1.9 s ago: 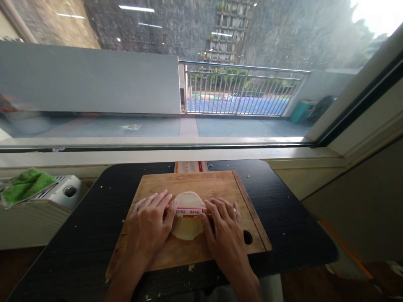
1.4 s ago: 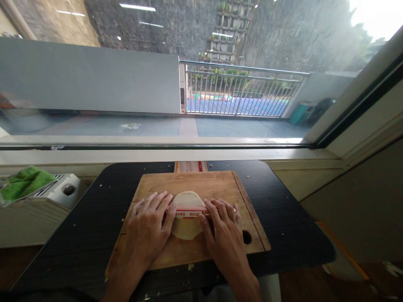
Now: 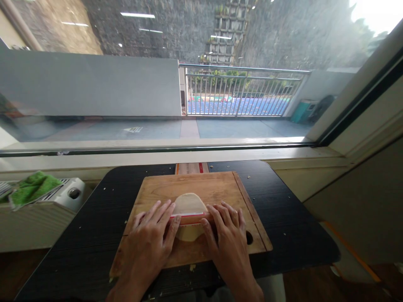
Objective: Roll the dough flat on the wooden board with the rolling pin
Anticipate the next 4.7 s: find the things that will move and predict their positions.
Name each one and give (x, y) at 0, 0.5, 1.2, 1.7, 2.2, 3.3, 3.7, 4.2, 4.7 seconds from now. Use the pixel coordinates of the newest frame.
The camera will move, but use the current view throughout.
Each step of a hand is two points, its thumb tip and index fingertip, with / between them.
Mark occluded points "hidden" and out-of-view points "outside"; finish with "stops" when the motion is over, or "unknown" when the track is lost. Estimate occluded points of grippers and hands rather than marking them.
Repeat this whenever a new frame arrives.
wooden rolling pin with red and white label: (190, 219) (191, 210) (190, 216) (192, 210) (192, 215) (190, 217) (191, 216) (190, 213) (190, 221)
left hand: (176, 216)/(177, 204) (180, 200)/(179, 191) (180, 215)/(178, 203) (184, 198)/(184, 192) (184, 213)/(183, 203) (181, 216)/(181, 206) (181, 216)/(182, 200) (185, 218)/(182, 199) (181, 236)/(184, 215)
right hand: (206, 218)/(204, 207) (203, 202)/(204, 195) (206, 214)/(207, 201) (205, 202)/(205, 196) (207, 210)/(207, 202) (210, 216)/(208, 204) (212, 211)/(207, 199) (211, 199)/(206, 197) (216, 215)/(211, 207)

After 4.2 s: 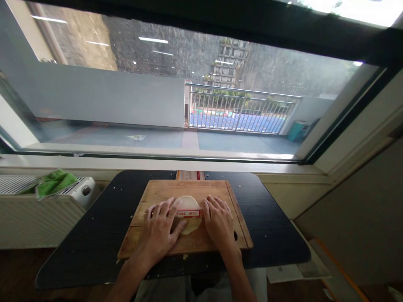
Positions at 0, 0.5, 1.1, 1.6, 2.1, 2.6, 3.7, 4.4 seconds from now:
wooden rolling pin with red and white label: (187, 213) (187, 219) (186, 228) (189, 223) (190, 229) (184, 218) (189, 200) (187, 206)
left hand: (182, 216)/(181, 200) (178, 232)/(181, 214) (177, 237)/(178, 217) (179, 232)/(181, 213) (179, 236)/(182, 217) (171, 218)/(175, 210) (178, 192)/(181, 185) unknown
right hand: (206, 202)/(202, 200) (209, 215)/(205, 209) (208, 219)/(204, 213) (210, 216)/(207, 209) (211, 220)/(208, 212) (195, 220)/(202, 215) (202, 197)/(199, 192) (203, 203)/(201, 199)

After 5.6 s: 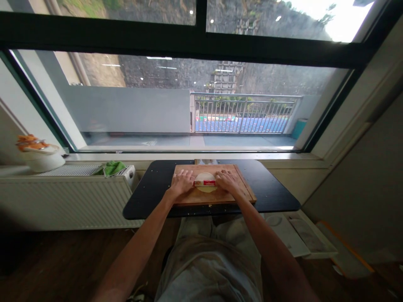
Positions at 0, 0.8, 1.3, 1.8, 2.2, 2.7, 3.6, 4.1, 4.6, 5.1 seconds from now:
left hand: (193, 177)/(194, 174) (194, 176)/(194, 173) (194, 175)/(194, 172) (193, 171)/(193, 172) (192, 171)/(192, 172) (187, 171)/(191, 172) (187, 171)/(191, 172) (194, 177)/(192, 174) (192, 177)/(189, 182) (192, 177)/(189, 182)

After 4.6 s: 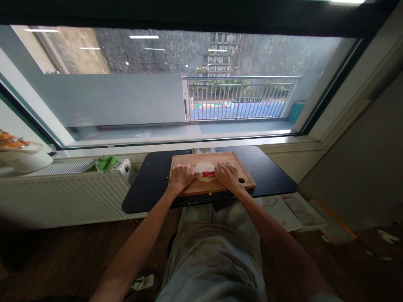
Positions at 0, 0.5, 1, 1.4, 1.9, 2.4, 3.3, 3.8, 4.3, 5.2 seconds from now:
wooden rolling pin with red and white label: (205, 174) (205, 175) (205, 173) (204, 172) (204, 170) (204, 172) (205, 175) (205, 176) (203, 168) (202, 165)
left hand: (190, 167)/(188, 172) (190, 167)/(188, 172) (189, 165)/(187, 169) (189, 164)/(187, 168) (189, 162)/(187, 166) (189, 165)/(187, 169) (190, 168)/(187, 173) (190, 168)/(188, 172) (191, 164)/(189, 164) (193, 158)/(190, 159)
right hand: (216, 166)/(218, 169) (217, 167)/(219, 170) (216, 164)/(218, 170) (215, 164)/(218, 168) (216, 162)/(218, 166) (217, 163)/(218, 168) (217, 168)/(218, 171) (217, 167)/(218, 169) (214, 162)/(215, 161) (212, 155)/(213, 153)

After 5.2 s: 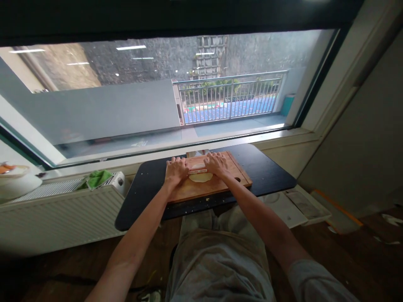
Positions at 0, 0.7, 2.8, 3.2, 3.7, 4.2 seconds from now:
left hand: (187, 163)/(184, 165) (187, 162)/(185, 163) (188, 170)/(186, 174) (187, 171)/(186, 175) (187, 166)/(185, 170) (185, 161)/(183, 165)

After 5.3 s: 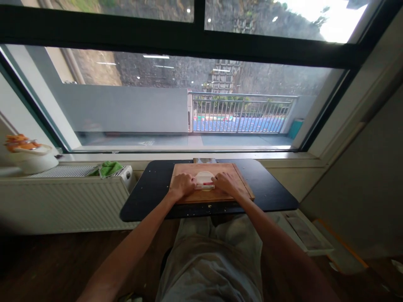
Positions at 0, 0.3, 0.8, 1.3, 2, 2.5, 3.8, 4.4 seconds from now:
left hand: (194, 178)/(191, 183) (193, 179)/(190, 185) (193, 175)/(189, 180) (193, 168)/(190, 172) (195, 172)/(191, 177) (195, 181)/(192, 186) stops
right hand: (213, 178)/(216, 182) (212, 179)/(216, 183) (212, 176)/(215, 179) (211, 170)/(214, 174) (211, 174)/(213, 178) (211, 180)/(213, 184) stops

